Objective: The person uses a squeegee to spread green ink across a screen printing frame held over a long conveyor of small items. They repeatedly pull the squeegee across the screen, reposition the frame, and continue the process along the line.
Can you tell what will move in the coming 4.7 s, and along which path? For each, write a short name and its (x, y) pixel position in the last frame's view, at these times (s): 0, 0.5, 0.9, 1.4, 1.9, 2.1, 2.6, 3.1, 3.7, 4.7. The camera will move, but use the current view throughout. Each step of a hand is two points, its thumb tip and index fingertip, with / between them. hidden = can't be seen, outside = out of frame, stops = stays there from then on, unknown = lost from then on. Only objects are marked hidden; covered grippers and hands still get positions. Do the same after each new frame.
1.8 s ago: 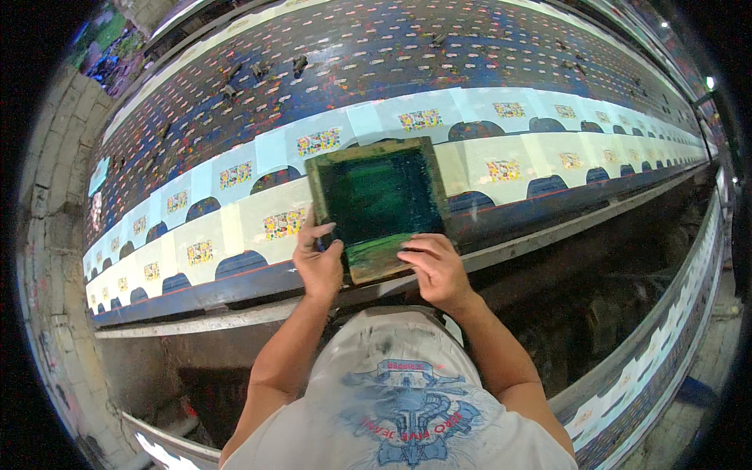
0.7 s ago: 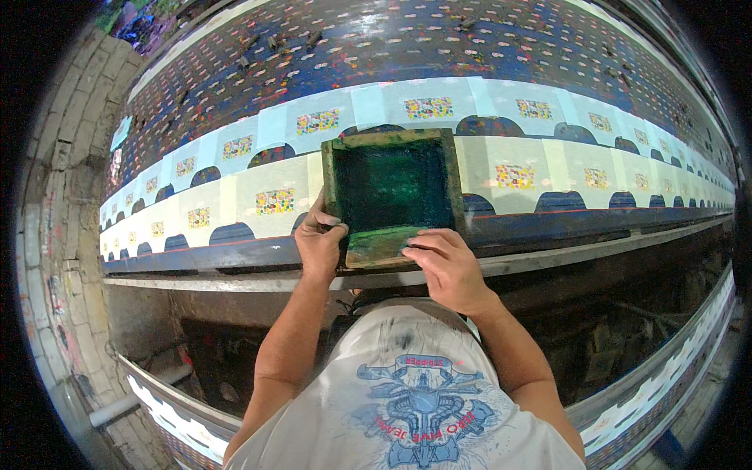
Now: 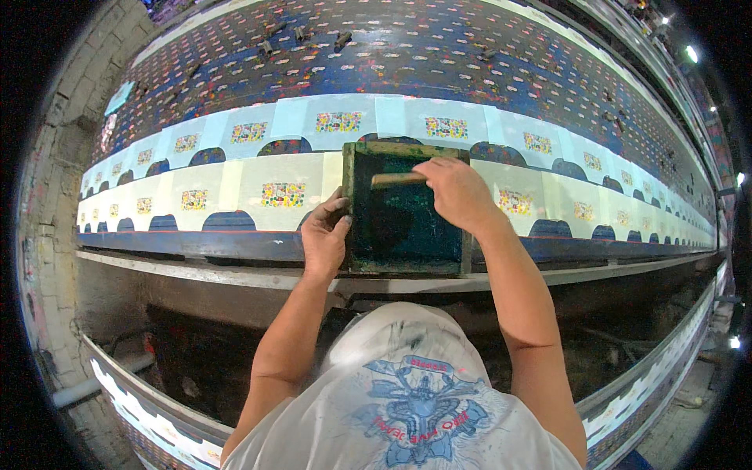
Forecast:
wooden screen printing frame: (407, 209) (405, 214) (406, 209) (412, 203) (503, 210) (511, 211) (510, 211) (500, 204) (496, 216) (491, 206)
ink-stained wooden squeegee: (405, 181) (404, 204) (400, 250) (410, 249) (506, 251) (513, 251) (514, 251) (505, 247) (504, 185) (502, 243)
left hand: (347, 219)/(346, 202) (351, 225)/(348, 217) (356, 224)/(353, 210) (357, 233)/(357, 218) (456, 234)/(460, 225) (465, 235)/(467, 227) (461, 233)/(461, 228) (460, 233)/(458, 224) (451, 222)/(452, 212) (446, 222)/(446, 213)
right hand: (433, 185)/(419, 174) (435, 211)/(414, 197) (428, 263)/(407, 243) (442, 264)/(452, 247) (527, 263)/(536, 251) (534, 264)/(543, 252) (535, 264)/(543, 250) (524, 260)/(512, 246) (517, 196)/(505, 180) (514, 253)/(501, 239)

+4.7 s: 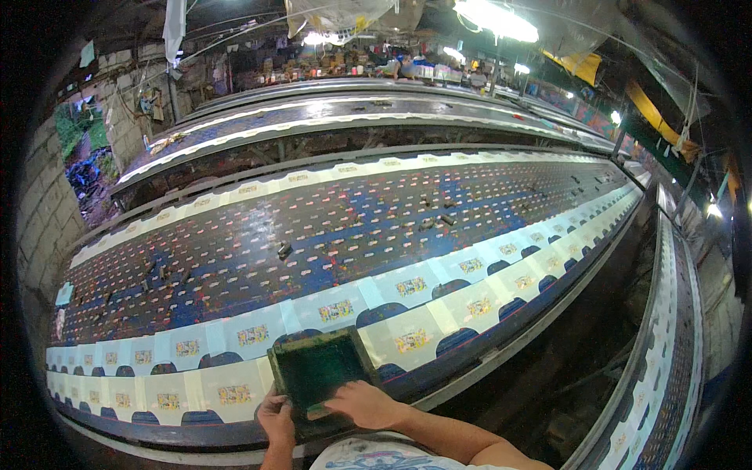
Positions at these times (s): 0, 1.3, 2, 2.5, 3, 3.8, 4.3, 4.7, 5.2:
wooden screen printing frame: (325, 378) (332, 376) (324, 374) (334, 379) (330, 378) (328, 382) (373, 363) (411, 351) (410, 352)
ink-stained wooden squeegee: (330, 408) (340, 405) (332, 404) (340, 409) (339, 416) (344, 419) (392, 398) (429, 382) (435, 375)
left hand: (288, 404)/(285, 397) (293, 397)/(295, 392) (295, 399)/(292, 397) (296, 399)/(295, 390) (305, 408)/(301, 396) (302, 411)/(301, 404) (342, 394)/(342, 386) (380, 382)/(376, 379) (382, 381)/(379, 379)
right hand: (347, 411)/(329, 404) (364, 408)/(341, 399) (359, 409)/(337, 400) (364, 412)/(341, 404) (343, 426)/(334, 402) (370, 397)/(369, 371) (434, 383)/(431, 369) (470, 365)/(463, 353) (459, 386)/(452, 374)

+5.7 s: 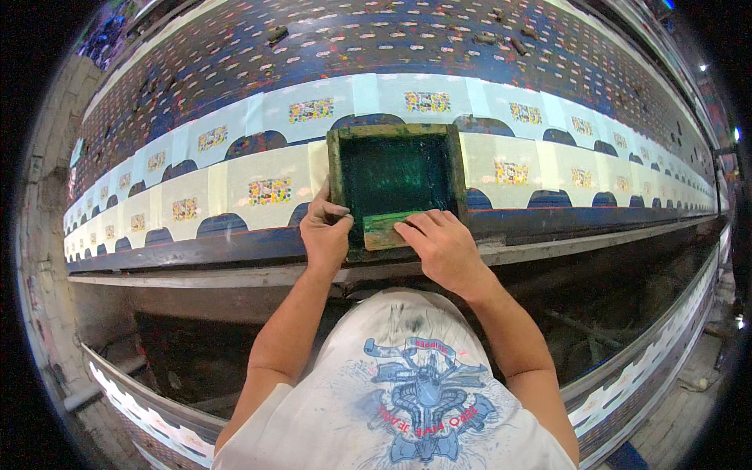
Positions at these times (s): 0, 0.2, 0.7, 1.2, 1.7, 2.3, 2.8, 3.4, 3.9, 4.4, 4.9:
wooden screen printing frame: (396, 188) (401, 187) (401, 190) (401, 190) (405, 185) (508, 185) (510, 184) (496, 182) (509, 187) stops
ink-stained wooden squeegee: (398, 230) (406, 217) (394, 151) (395, 218) (405, 235) (514, 228) (519, 226) (516, 227) (513, 159) (514, 203) (532, 229)
left hand: (347, 216)/(344, 212) (348, 210)/(347, 201) (347, 208)/(348, 201) (353, 214)/(349, 198) (350, 217)/(350, 200) (458, 207)/(458, 196) (456, 207)/(456, 196) (456, 205)/(456, 196) (464, 197)/(465, 180) (464, 200)/(468, 191) (463, 207)/(465, 183)
right hand: (418, 240)/(404, 227) (430, 218)/(413, 206) (424, 160)/(400, 143) (425, 227)/(398, 210) (430, 249)/(431, 237) (535, 239)/(537, 231) (542, 239)/(541, 232) (531, 235)/(524, 225) (530, 165)/(519, 154) (534, 210)/(519, 198) (544, 259)/(542, 244)

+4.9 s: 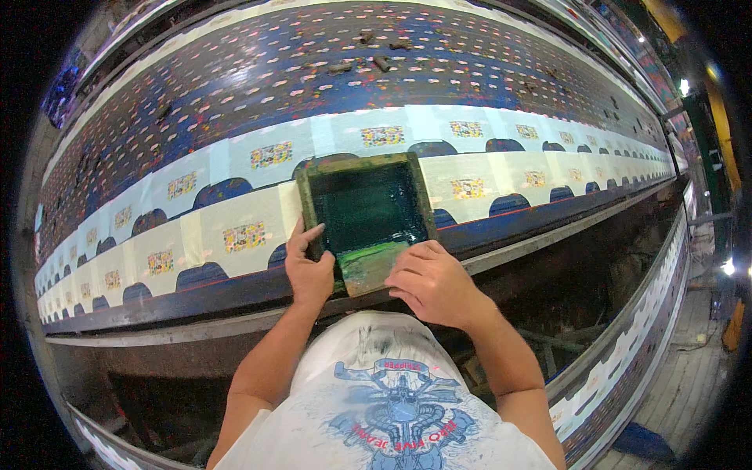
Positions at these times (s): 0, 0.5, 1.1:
wooden screen printing frame: (367, 220) (421, 208) (461, 206)
ink-stained wooden squeegee: (375, 268) (429, 254) (471, 245)
left hand: (325, 252)/(320, 228) (377, 242)/(377, 222) (426, 234)/(425, 218)
right hand: (399, 298)/(389, 283) (589, 362)/(582, 361) (549, 257)/(558, 251)

